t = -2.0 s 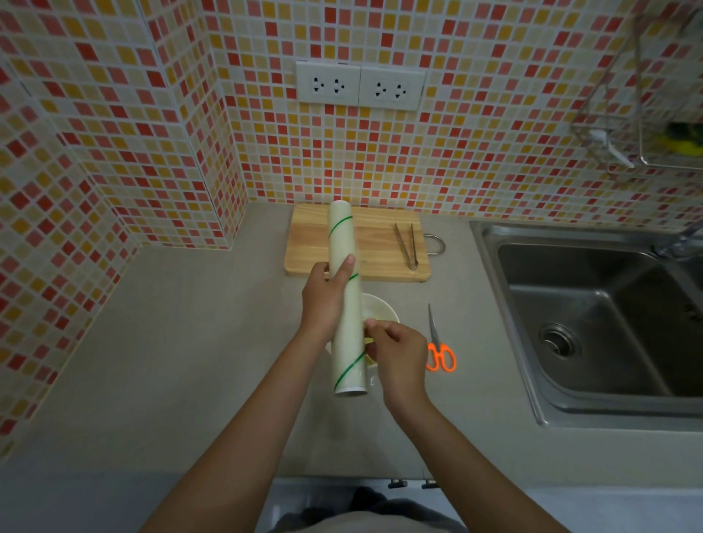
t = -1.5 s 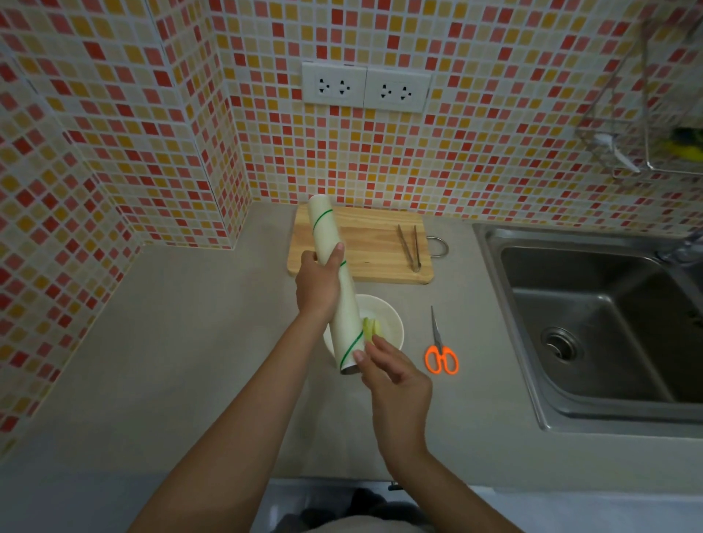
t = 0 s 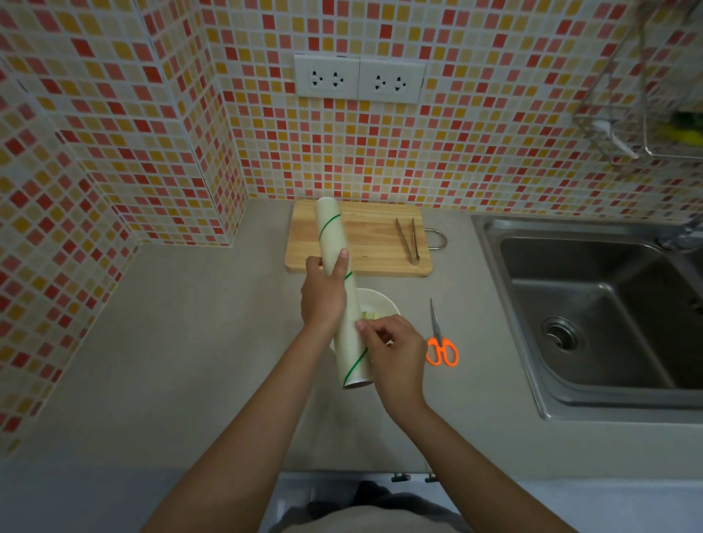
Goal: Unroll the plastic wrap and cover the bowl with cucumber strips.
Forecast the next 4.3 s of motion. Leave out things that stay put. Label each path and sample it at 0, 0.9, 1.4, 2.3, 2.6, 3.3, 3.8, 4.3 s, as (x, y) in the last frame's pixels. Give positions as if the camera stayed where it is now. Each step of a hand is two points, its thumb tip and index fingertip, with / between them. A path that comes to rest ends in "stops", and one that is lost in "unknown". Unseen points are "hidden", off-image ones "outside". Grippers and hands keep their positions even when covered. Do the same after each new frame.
plastic wrap roll with green stripe: (344, 291) (349, 301) (350, 310) (351, 316) (341, 316) (338, 330) (335, 323) (334, 314)
clear plastic wrap sheet: hidden hidden hidden hidden (367, 321) (370, 338) (374, 336) (380, 334)
left hand: (342, 248)/(331, 266) (342, 255)/(342, 275) (344, 267)/(351, 293) (343, 276)/(357, 301) (340, 271)/(353, 298) (352, 291)/(348, 308) (363, 303)/(345, 299) (349, 291)/(340, 292)
right hand: (360, 323)/(359, 329) (379, 319)/(366, 334) (382, 308)/(369, 322) (394, 255)/(379, 276) (386, 285)/(375, 306) (397, 299)/(386, 317) (411, 296)/(401, 309) (428, 294)/(418, 306)

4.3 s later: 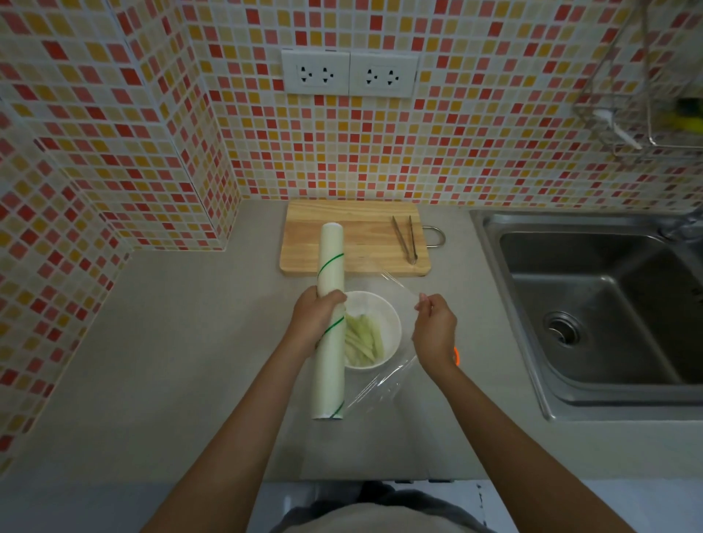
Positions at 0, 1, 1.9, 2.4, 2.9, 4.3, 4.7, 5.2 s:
plastic wrap roll with green stripe: (331, 320) (303, 326) (306, 329) (309, 329) (310, 326) (290, 329) (285, 331) (283, 331)
clear plastic wrap sheet: (378, 339) (366, 333) (364, 336) (360, 332) (359, 332) (351, 335) stops
left hand: (345, 295)/(336, 296) (321, 298)/(308, 301) (327, 308)/(314, 293) (327, 309)/(318, 293) (326, 307)/(319, 294) (302, 308)/(297, 310) (288, 308)/(293, 309) (284, 308)/(292, 311)
right hand: (427, 296)/(416, 308) (427, 300)/(418, 314) (415, 319)/(405, 332) (390, 302)/(382, 296) (393, 305)/(383, 301) stops

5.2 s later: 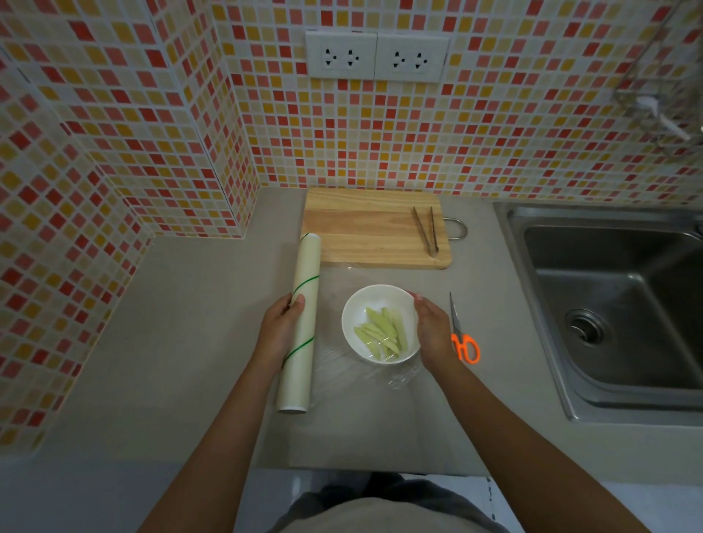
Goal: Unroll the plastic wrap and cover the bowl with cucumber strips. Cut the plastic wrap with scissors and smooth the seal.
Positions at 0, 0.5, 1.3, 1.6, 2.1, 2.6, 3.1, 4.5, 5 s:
orange-handled scissors: (460, 335) (460, 335) (458, 341) (459, 345) (392, 407) (321, 443) (317, 416) (326, 379) (324, 355)
right hand: (416, 299)/(401, 296) (421, 297)/(402, 296) (457, 346)/(471, 352) (455, 347)/(465, 361) (381, 407)/(380, 427) (315, 420)/(315, 475) (317, 400)/(318, 444) (325, 358)/(334, 406) (323, 336)/(326, 382)

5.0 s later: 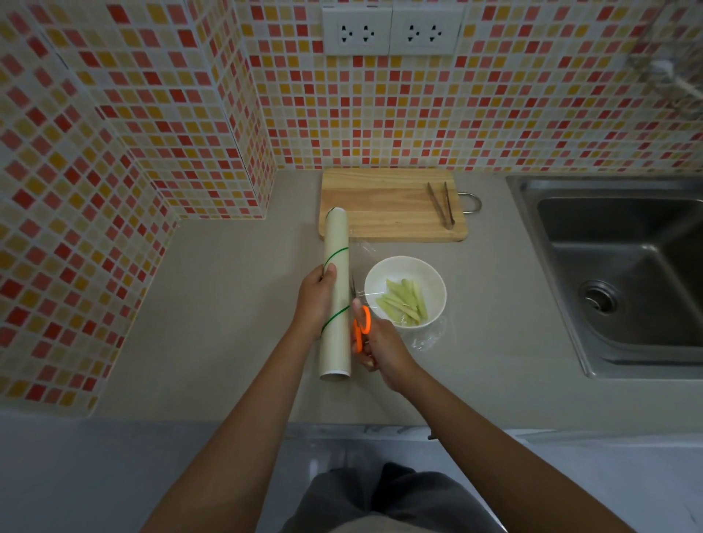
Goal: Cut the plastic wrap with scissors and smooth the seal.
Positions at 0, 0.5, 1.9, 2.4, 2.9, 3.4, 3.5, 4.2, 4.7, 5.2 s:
plastic wrap roll with green stripe: (336, 291) (337, 289) (341, 296) (321, 309) (322, 323) (320, 322) (320, 322) (324, 300) stops
orange-handled scissors: (358, 310) (356, 285) (365, 226) (381, 209) (480, 280) (489, 297) (491, 298) (495, 253) stops
left hand: (332, 266)/(343, 278) (331, 263)/(342, 276) (334, 267)/(348, 276) (326, 282)/(327, 288) (329, 307)/(310, 305) (322, 300)/(298, 299) (318, 298)/(297, 302) (374, 252)/(380, 269) (357, 258)/(366, 272) (367, 265)/(370, 286)
right hand: (353, 299)/(357, 341) (354, 281)/(358, 322) (360, 225)/(361, 259) (367, 221)/(370, 243) (462, 286)/(467, 310) (468, 309)/(479, 315) (469, 309)/(480, 312) (423, 258)/(408, 259) (429, 263)/(413, 264) (433, 264)/(418, 264)

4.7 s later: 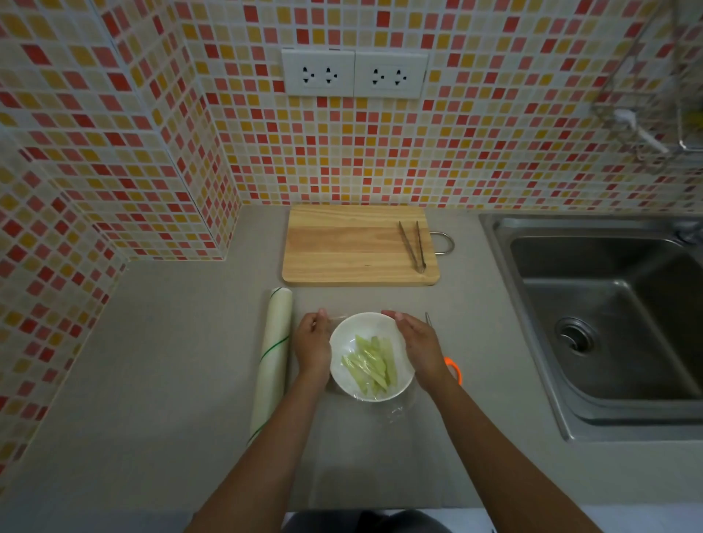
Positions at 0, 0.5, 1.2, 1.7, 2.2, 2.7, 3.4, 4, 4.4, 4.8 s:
left hand: (320, 309)/(330, 324) (331, 318)/(333, 340) (323, 311)/(330, 332) (324, 322)/(332, 336) (330, 322)/(341, 335) (323, 307)/(330, 337) (327, 317)/(330, 304) (338, 326)/(341, 310) (332, 329)/(339, 313) (334, 323)/(346, 311)
right hand: (396, 316)/(381, 315) (401, 317)/(386, 315) (404, 319)/(390, 317) (405, 320)/(391, 317) (404, 320)/(391, 317) (411, 322)/(391, 324) (441, 306)/(436, 308) (408, 303)/(379, 321) (416, 307)/(401, 313) (398, 309)/(375, 329)

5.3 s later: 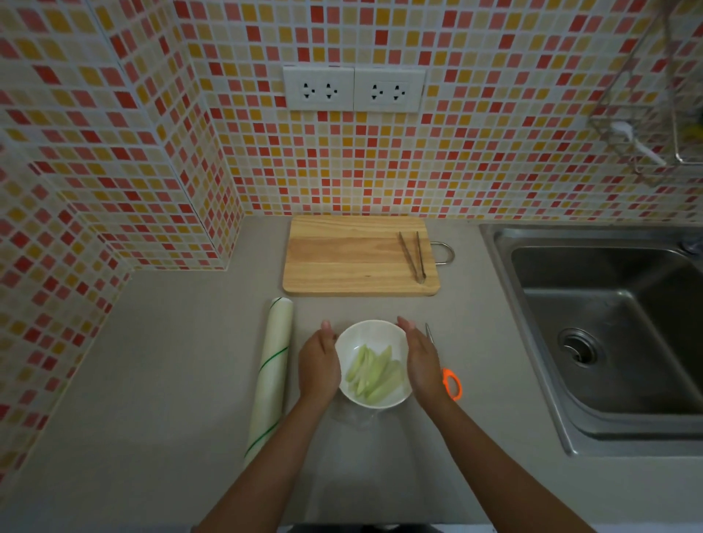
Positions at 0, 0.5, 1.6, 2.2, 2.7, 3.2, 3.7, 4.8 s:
white bowl of cucumber strips: (375, 364) (372, 363) (369, 365) (374, 364) (367, 365) (367, 365) (360, 370) (360, 375)
clear plastic wrap sheet: (375, 366) (372, 365) (369, 367) (374, 366) (367, 366) (367, 366) (360, 371) (360, 378)
left hand: (322, 321)/(337, 337) (339, 323)/(332, 356) (327, 336)/(329, 349) (334, 333)/(335, 317) (325, 309)/(343, 311) (323, 327)/(340, 323) (308, 314)/(318, 308) (301, 342)/(322, 333)
right hand: (410, 325)/(399, 319) (404, 330)/(389, 326) (405, 333)/(388, 330) (403, 322)/(384, 318) (412, 320)/(383, 329) (390, 314)/(367, 325) (405, 315)/(383, 323) (393, 316)/(373, 321)

